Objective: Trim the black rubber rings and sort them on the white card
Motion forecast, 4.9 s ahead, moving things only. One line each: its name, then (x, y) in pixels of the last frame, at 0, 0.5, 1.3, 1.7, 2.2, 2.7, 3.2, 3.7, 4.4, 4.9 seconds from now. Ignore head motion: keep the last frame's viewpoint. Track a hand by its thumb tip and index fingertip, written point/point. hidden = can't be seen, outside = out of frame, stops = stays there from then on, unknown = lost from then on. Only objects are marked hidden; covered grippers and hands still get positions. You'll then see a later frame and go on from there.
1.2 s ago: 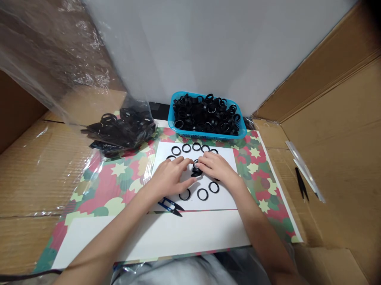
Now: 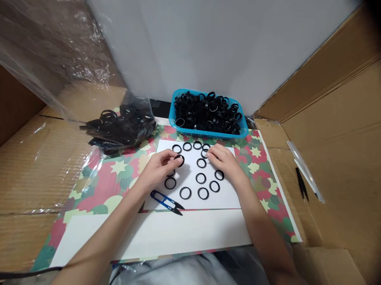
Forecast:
black rubber ring: (179, 161) (184, 161) (176, 155) (181, 166) (179, 169) (183, 170) (184, 171) (182, 167) stops
black rubber ring: (205, 154) (202, 155) (198, 158) (187, 163) (185, 166) (191, 170) (188, 169) (187, 166) (191, 169) (195, 168)
black rubber ring: (201, 163) (190, 166) stops
left hand: (184, 158)/(179, 161) (188, 170)/(185, 162) (177, 161)/(177, 155) (182, 165)/(184, 167) (180, 166)/(177, 172) (187, 174)/(185, 178) (186, 170)/(184, 174) (186, 171)/(183, 172) (180, 165)/(186, 170) (179, 167)/(182, 170)
right hand: (208, 153)/(209, 159) (191, 168)/(193, 170) (202, 161)/(201, 163) (193, 168)/(190, 170) (189, 177)/(180, 177) (195, 165)/(193, 170) (194, 168)/(188, 168) (190, 168)/(189, 170) (197, 165)/(194, 167) (200, 164)/(196, 165)

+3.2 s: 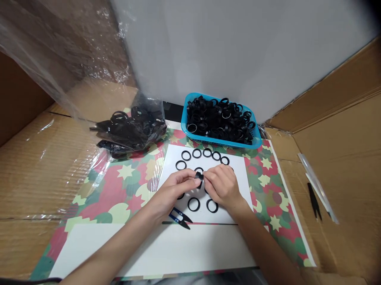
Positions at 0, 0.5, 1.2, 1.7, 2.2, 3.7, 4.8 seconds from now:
black rubber ring: (198, 180) (197, 177) (198, 178) (196, 177) (180, 154) (182, 159) (182, 160)
black rubber ring: (201, 178) (200, 174) (205, 179) (209, 178) (226, 166) (218, 166) (219, 166)
black rubber ring: (211, 189) (211, 189) (211, 189) (211, 189) (211, 189) (211, 189) (221, 179)
left hand: (202, 180)/(198, 184) (203, 183)/(198, 182) (197, 175)/(201, 180) (195, 177)/(197, 180) (177, 162)/(180, 160) (182, 167)/(183, 166) (182, 168)/(183, 167)
right hand: (208, 178)/(201, 177) (204, 177)/(202, 179) (211, 174)/(208, 177) (215, 173)/(211, 175) (231, 162)/(229, 164) (222, 168)/(222, 169) (220, 182)/(220, 177)

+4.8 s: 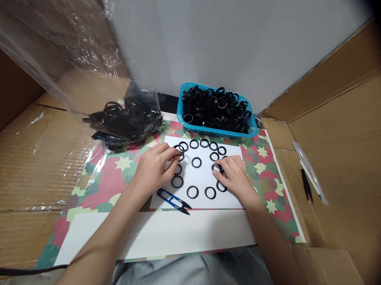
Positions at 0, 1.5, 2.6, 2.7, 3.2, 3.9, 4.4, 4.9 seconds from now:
black rubber ring: (178, 150) (179, 152) (191, 175) stops
black rubber ring: (196, 162) (206, 179) stops
left hand: (177, 157)/(180, 157) (178, 158)/(181, 159) (181, 176)/(183, 169) (168, 170)/(171, 166) (176, 177)/(178, 178) (174, 176)/(176, 173) (178, 185)/(172, 180) (176, 182)/(172, 176)
right hand: (216, 171)/(216, 166) (206, 183)/(204, 175) (236, 161)/(232, 164) (236, 161)/(233, 164) (237, 160)/(234, 163) (235, 161)/(232, 164) stops

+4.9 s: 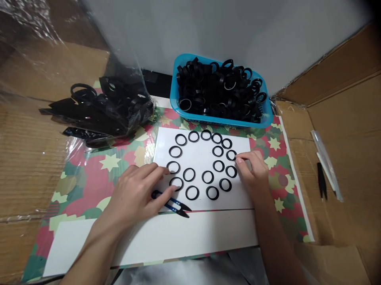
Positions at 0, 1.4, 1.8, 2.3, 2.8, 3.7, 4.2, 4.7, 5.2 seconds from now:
black rubber ring: (208, 177) (208, 177) (208, 177) (209, 176) (196, 218) (191, 219) (200, 237) (198, 230) (198, 224)
left hand: (171, 184)/(166, 177) (167, 175)/(162, 168) (168, 176)/(163, 169) (168, 176)/(164, 170) (192, 214)/(196, 215) (187, 209)/(188, 223) (182, 220)/(193, 224) (187, 225)/(186, 229) (188, 214)/(191, 222)
right hand: (239, 159)/(236, 162) (241, 158)/(237, 160) (239, 160)/(234, 163) (214, 178)/(216, 184) (204, 224)/(199, 227) (196, 217)/(197, 220) (201, 230)/(204, 238) (193, 222)/(199, 226) (200, 217)/(205, 228)

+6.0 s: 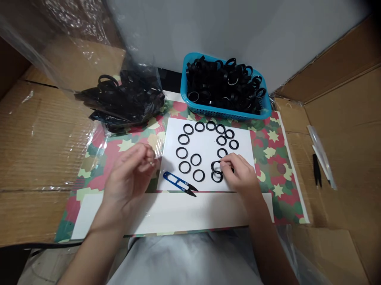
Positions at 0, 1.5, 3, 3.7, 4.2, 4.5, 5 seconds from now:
black rubber ring: (234, 144) (234, 144) (192, 173) (191, 175) stops
left hand: (149, 147)/(149, 159) (131, 142)/(135, 138) (194, 173)/(196, 162) (195, 179)/(183, 167) (195, 181)/(184, 170) (193, 180)/(183, 169) (191, 180)/(182, 169)
right hand: (224, 164)/(223, 169) (240, 158)/(235, 162) (229, 153)/(222, 149) (244, 146)/(244, 143) (213, 148)/(210, 146) (224, 146)/(222, 141) (261, 148)/(265, 153)

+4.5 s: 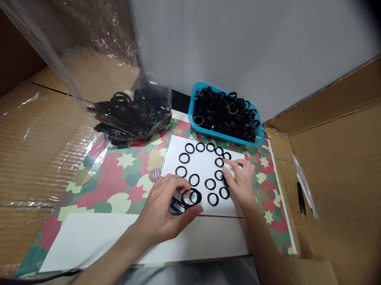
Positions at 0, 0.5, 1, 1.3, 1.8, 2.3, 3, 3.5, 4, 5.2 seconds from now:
black rubber ring: (191, 198) (191, 197) (196, 201) (197, 204) (235, 170) (230, 167) stops
left hand: (198, 204)/(189, 192) (197, 204)/(189, 191) (202, 208)/(194, 198) (204, 209)/(197, 202) (200, 203)/(199, 190) (181, 194)/(184, 187) (183, 195)/(184, 186) (195, 202)/(196, 192) (195, 201)/(196, 193) (182, 188)/(180, 176)
right hand: (226, 169)/(224, 163) (258, 173)/(261, 178) (214, 226)/(203, 209) (208, 214)/(199, 208) (241, 173)/(238, 179) (236, 171)/(232, 175) (239, 173)/(236, 175) (246, 173)/(241, 176) (247, 172)/(242, 177) (239, 173)/(235, 178)

